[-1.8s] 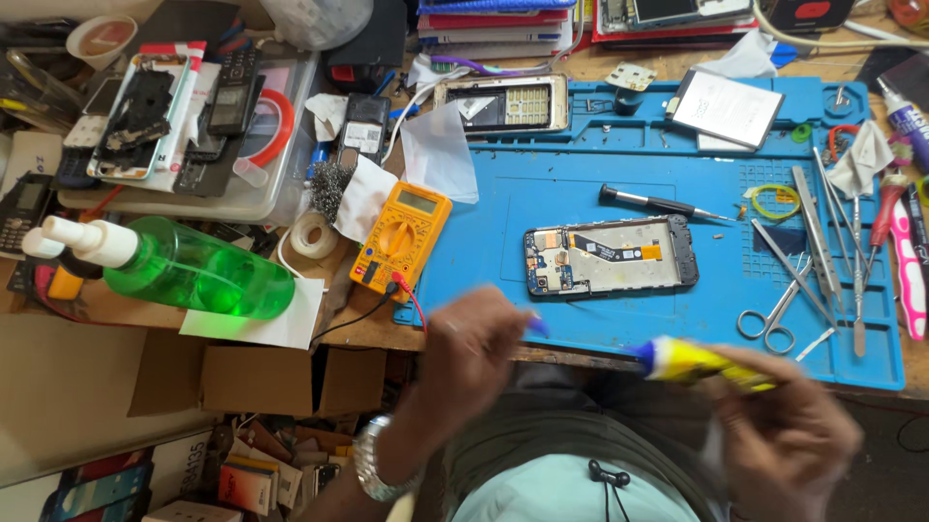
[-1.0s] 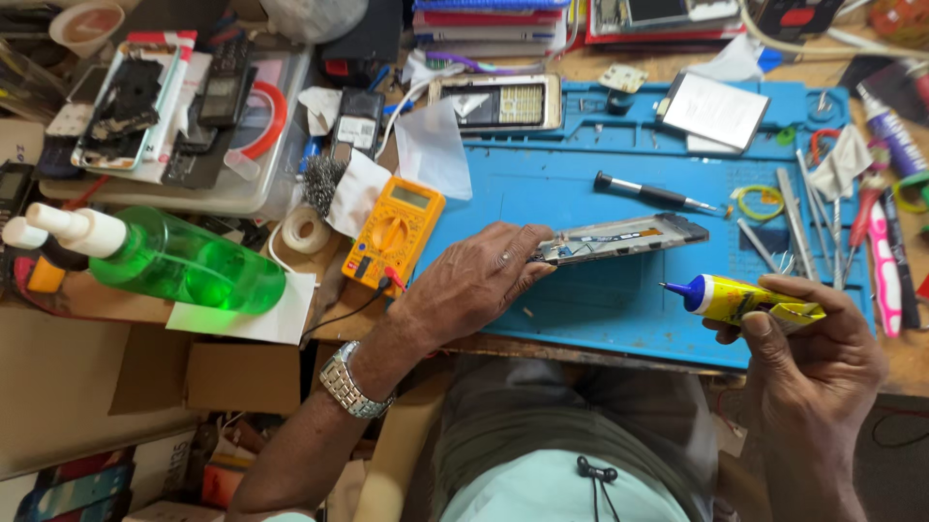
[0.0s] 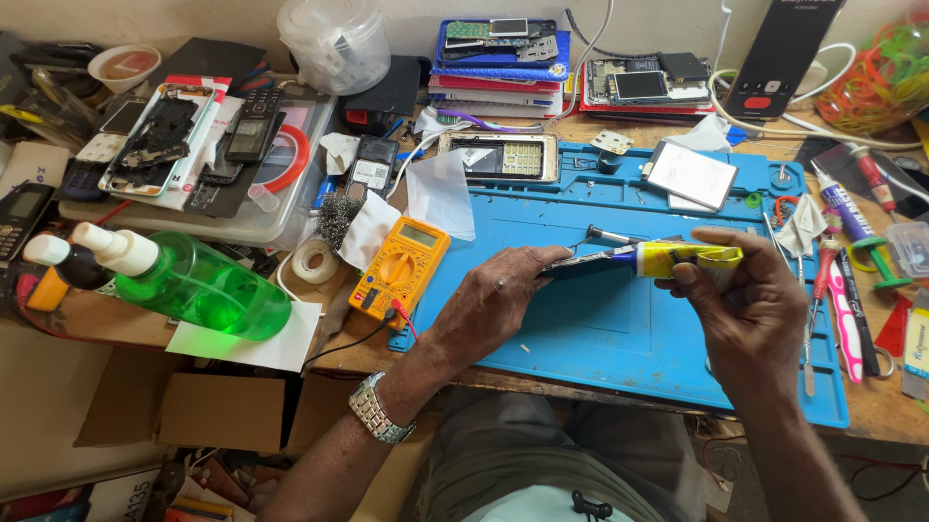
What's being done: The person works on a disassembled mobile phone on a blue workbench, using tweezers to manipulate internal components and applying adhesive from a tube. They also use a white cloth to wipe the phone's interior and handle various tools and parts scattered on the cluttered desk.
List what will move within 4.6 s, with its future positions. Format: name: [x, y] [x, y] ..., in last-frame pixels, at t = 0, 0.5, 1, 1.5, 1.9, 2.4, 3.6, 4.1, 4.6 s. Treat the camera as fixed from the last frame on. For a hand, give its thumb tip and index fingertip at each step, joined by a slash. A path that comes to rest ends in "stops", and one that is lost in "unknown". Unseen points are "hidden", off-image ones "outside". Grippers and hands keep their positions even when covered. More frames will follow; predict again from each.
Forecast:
disassembled smartphone: [602, 262] [572, 258] [562, 259] [562, 259] [565, 258] [564, 259] [586, 267] [590, 267] [595, 267]
yellow glue tube: [676, 261] [617, 258] [603, 260] [601, 259] [604, 259] [601, 258] [630, 249] [637, 248] [643, 253]
right hand: [682, 271]/[694, 239] [623, 260]/[631, 238] [608, 264]/[616, 242] [605, 262]/[613, 240] [608, 261]/[616, 240] [607, 262]/[615, 241] [632, 251]/[644, 230] [640, 252]/[651, 229] [649, 254]/[660, 232]

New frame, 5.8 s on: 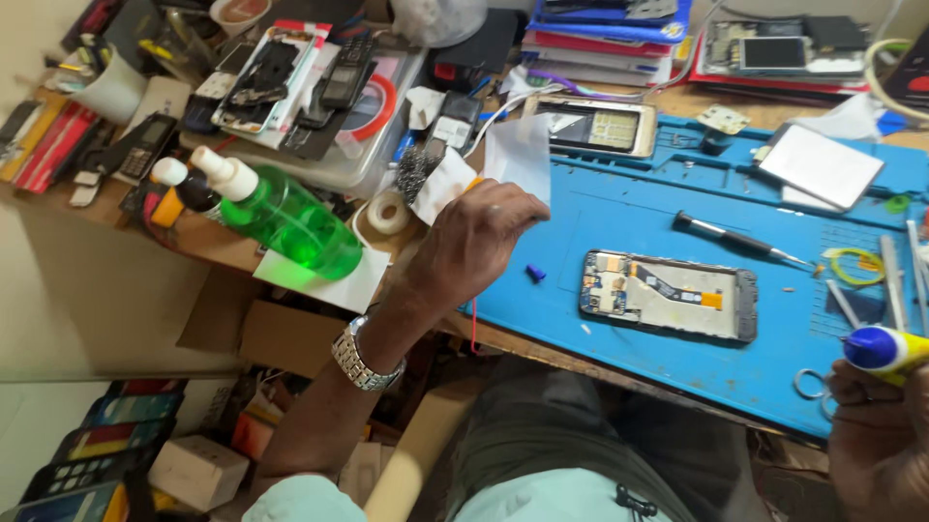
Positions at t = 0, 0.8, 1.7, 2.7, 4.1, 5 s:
disassembled smartphone: [668, 296] [668, 296] [668, 296] [668, 296] [684, 305] [676, 276]
yellow glue tube: [897, 354] [910, 352] [881, 346] [894, 355] [581, 213] [581, 213]
small blue glue cap: [536, 271] [764, 319] [744, 315] [742, 321] [534, 222] [534, 222]
left hand: [528, 224]/[537, 215] [757, 326]/[768, 319] [737, 323]/[746, 317] [729, 330]/[738, 324] [646, 296]/[651, 269] [655, 275]/[659, 250]
right hand: [916, 399]/[882, 379] [889, 362]/[864, 334] [859, 356]/[833, 331] [866, 366]/[858, 356] [755, 330]/[746, 293] [702, 300]/[692, 270]

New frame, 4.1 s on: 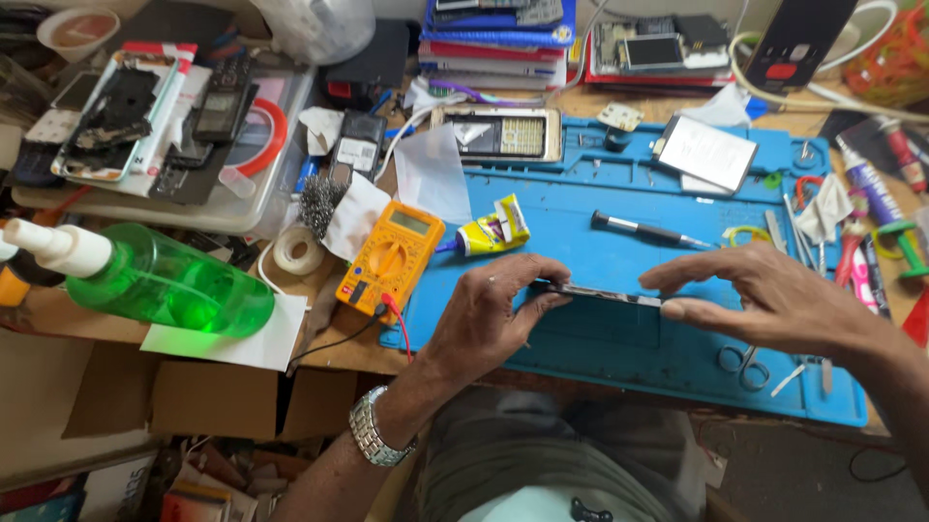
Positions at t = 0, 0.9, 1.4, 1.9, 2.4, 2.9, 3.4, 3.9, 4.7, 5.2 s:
disassembled smartphone: [602, 294] [586, 270] [583, 268] [576, 273] [610, 273] [607, 271] [612, 281] [597, 280] stops
left hand: [564, 302]/[564, 275] [569, 279]/[569, 254] [568, 281]/[568, 258] [567, 285]/[566, 255] [553, 281]/[580, 265] [552, 283]/[584, 263] [552, 288]/[584, 270] [568, 288]/[568, 268] [568, 286]/[574, 269] [558, 286]/[577, 271]
right hand: [665, 313]/[653, 278] [615, 298]/[601, 271] [604, 280]/[595, 259] [601, 287]/[588, 264] [628, 268]/[617, 255] [618, 280]/[616, 266] [632, 292]/[625, 275] [637, 311]/[621, 285] [619, 286]/[610, 270] [611, 288]/[610, 272]

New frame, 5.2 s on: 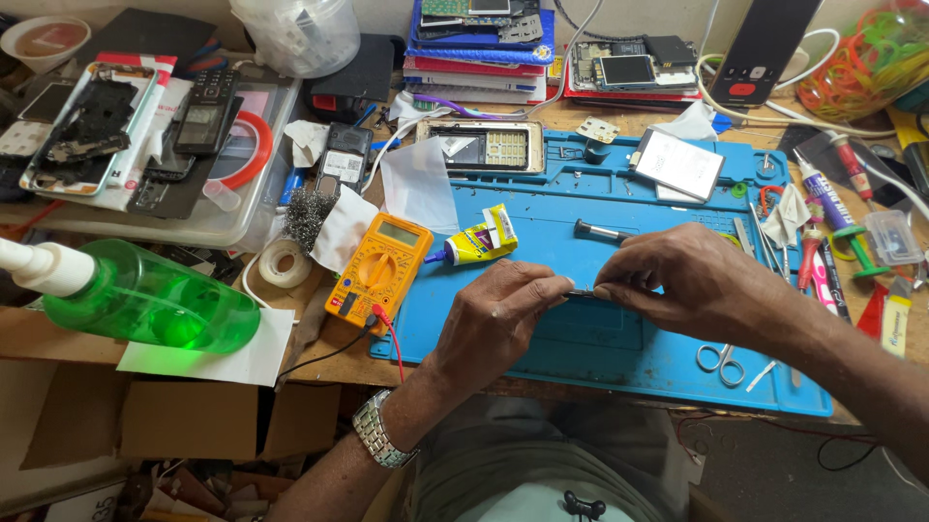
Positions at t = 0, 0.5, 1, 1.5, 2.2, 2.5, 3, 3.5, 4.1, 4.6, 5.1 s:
left hand: [546, 300]/[565, 285] [542, 302]/[572, 289] [539, 301]/[571, 287] [556, 299]/[566, 284] [544, 300]/[569, 287] [541, 303]/[579, 291] [540, 303]/[579, 294] [556, 302]/[550, 285] [554, 301]/[553, 286] [545, 306]/[578, 296] [559, 348]/[561, 328]
right hand: [597, 300]/[595, 285] [604, 303]/[595, 287] [625, 308]/[610, 289] [608, 302]/[598, 285] [605, 295]/[599, 288] [596, 297]/[601, 296] [591, 298]/[600, 290] [606, 308]/[589, 289] [615, 325]/[570, 294] [603, 300]/[603, 287] [637, 345]/[621, 326]

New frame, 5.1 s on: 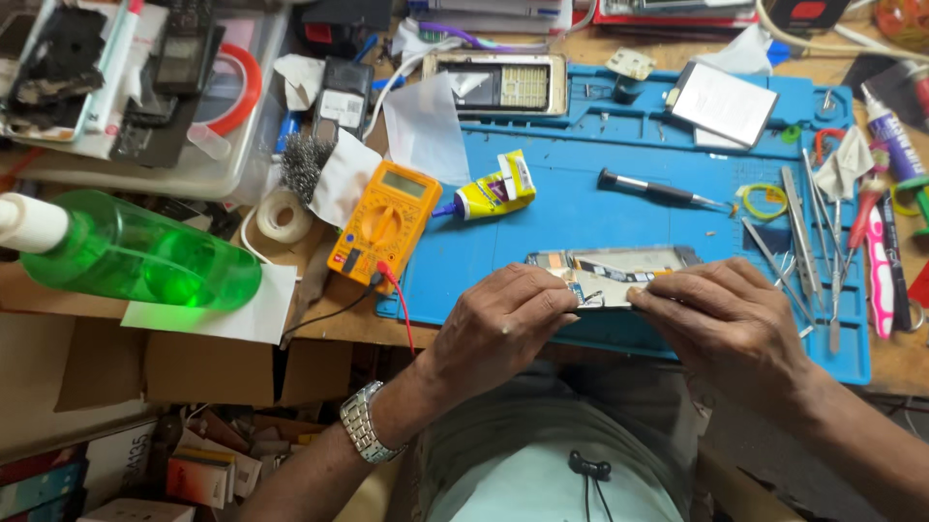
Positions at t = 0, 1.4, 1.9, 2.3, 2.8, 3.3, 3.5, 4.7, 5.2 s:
disassembled smartphone: [610, 278] [605, 284] [602, 285] [601, 283] [604, 290] [600, 291] [585, 296] [582, 286] [584, 296]
left hand: [566, 322]/[569, 302] [547, 353]/[570, 322] [545, 347]/[568, 321] [543, 348]/[567, 321] [540, 345]/[566, 278] [537, 328]/[561, 268] [531, 329]/[561, 267] [506, 317]/[534, 288] [505, 317]/[531, 286]
right hand: [648, 319]/[632, 300] [617, 345]/[595, 315] [604, 346]/[595, 317] [605, 344]/[595, 315] [653, 328]/[642, 295] [631, 323]/[609, 306] [596, 328]/[588, 311] [613, 335]/[575, 305] [608, 298]/[550, 282]

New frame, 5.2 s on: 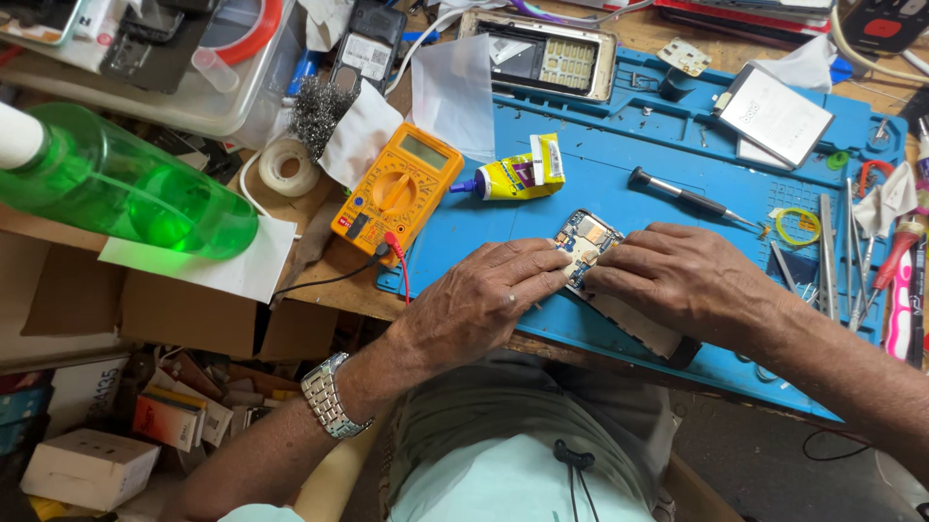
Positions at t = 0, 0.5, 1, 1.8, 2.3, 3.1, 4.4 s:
disassembled smartphone: [617, 290] [616, 289] [612, 288] [615, 281] [616, 284] [617, 284] [637, 298]
left hand: [531, 300]/[565, 272] [523, 305]/[563, 272] [532, 312]/[570, 280] [525, 328]/[581, 299] [528, 332]/[582, 296] [519, 327]/[581, 296] [533, 322]/[576, 278]
right hand: [638, 295]/[581, 270] [625, 291]/[585, 272] [628, 312]/[601, 280] [645, 334]/[597, 288] [612, 298]/[599, 282] [590, 294]/[603, 290] [669, 305]/[656, 258]

